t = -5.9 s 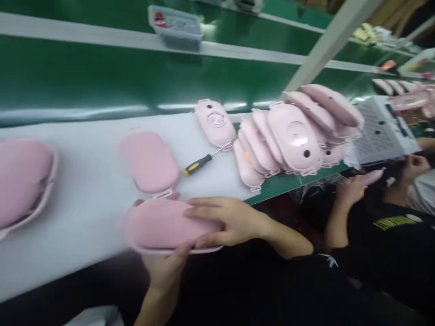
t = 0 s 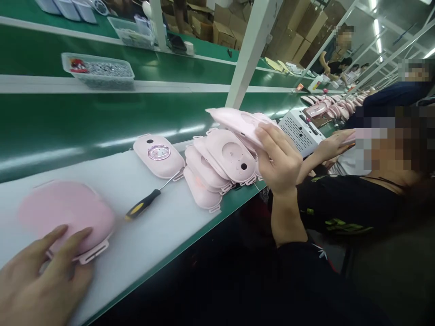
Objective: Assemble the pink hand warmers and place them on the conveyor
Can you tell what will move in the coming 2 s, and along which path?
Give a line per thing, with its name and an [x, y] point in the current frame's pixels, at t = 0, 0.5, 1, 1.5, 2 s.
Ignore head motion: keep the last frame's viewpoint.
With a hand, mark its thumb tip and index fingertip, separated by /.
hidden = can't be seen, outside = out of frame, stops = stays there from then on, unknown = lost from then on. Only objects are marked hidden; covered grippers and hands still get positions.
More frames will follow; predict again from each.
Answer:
pink hand warmer: [241, 127] [230, 139] stops
pink hand warmer: hidden hidden [119, 276] [132, 271] [129, 276]
right hand: [253, 154]/[240, 140] [225, 168]/[231, 139] [143, 291]/[139, 243] [164, 246]/[136, 233] [134, 270]/[118, 265]

